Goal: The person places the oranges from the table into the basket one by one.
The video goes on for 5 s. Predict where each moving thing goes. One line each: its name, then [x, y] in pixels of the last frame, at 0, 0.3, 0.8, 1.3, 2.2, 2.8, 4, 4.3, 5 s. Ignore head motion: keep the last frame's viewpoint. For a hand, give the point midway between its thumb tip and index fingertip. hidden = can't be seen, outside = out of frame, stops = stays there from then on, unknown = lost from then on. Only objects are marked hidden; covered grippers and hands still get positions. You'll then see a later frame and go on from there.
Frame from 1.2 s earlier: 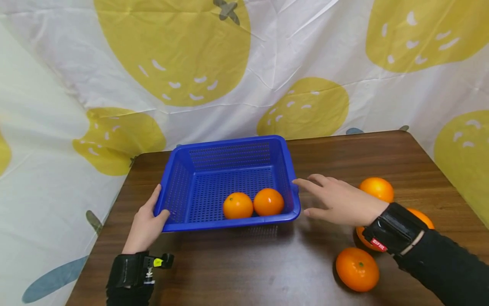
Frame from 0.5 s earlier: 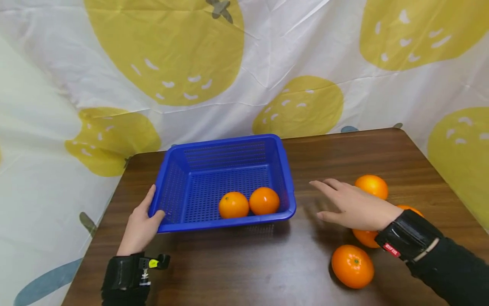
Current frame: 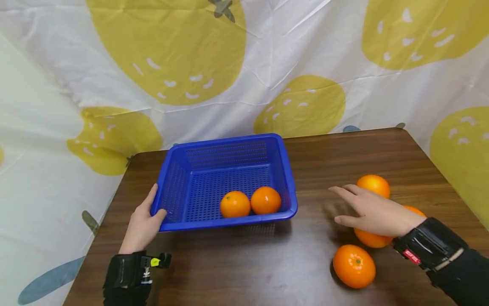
orange: [373, 233] [373, 233] [373, 233] [373, 233] [371, 228] [369, 228] [340, 200] [330, 191] [313, 172]
right hand: [320, 199] [328, 204] [336, 210] [338, 216] [340, 221] [340, 225] [315, 200] [307, 192] [295, 176]

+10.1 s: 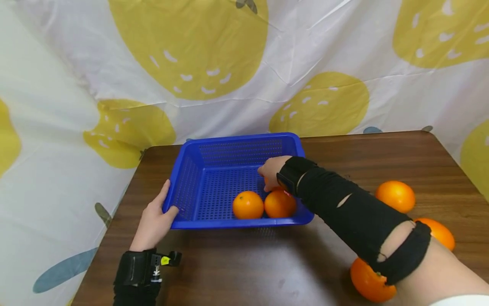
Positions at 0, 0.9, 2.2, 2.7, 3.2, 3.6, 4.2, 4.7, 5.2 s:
right hand: [257, 181] [257, 178] [260, 174] [267, 176] [282, 174] [300, 175] [328, 176] [347, 180] [358, 185]

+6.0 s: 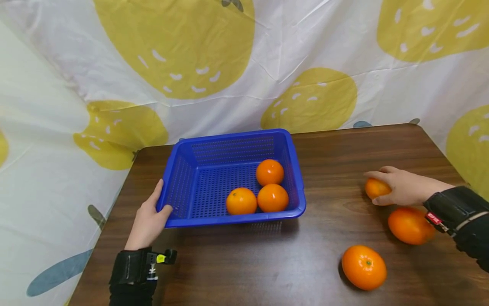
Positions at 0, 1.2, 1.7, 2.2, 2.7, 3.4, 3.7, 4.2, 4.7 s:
orange: [380, 189] [380, 187] [377, 183] [369, 177] [356, 166] [329, 155] [319, 150] [308, 149] [291, 150]
right hand: [354, 186] [355, 186] [353, 181] [344, 177] [333, 169] [309, 158] [300, 154] [291, 152] [276, 152]

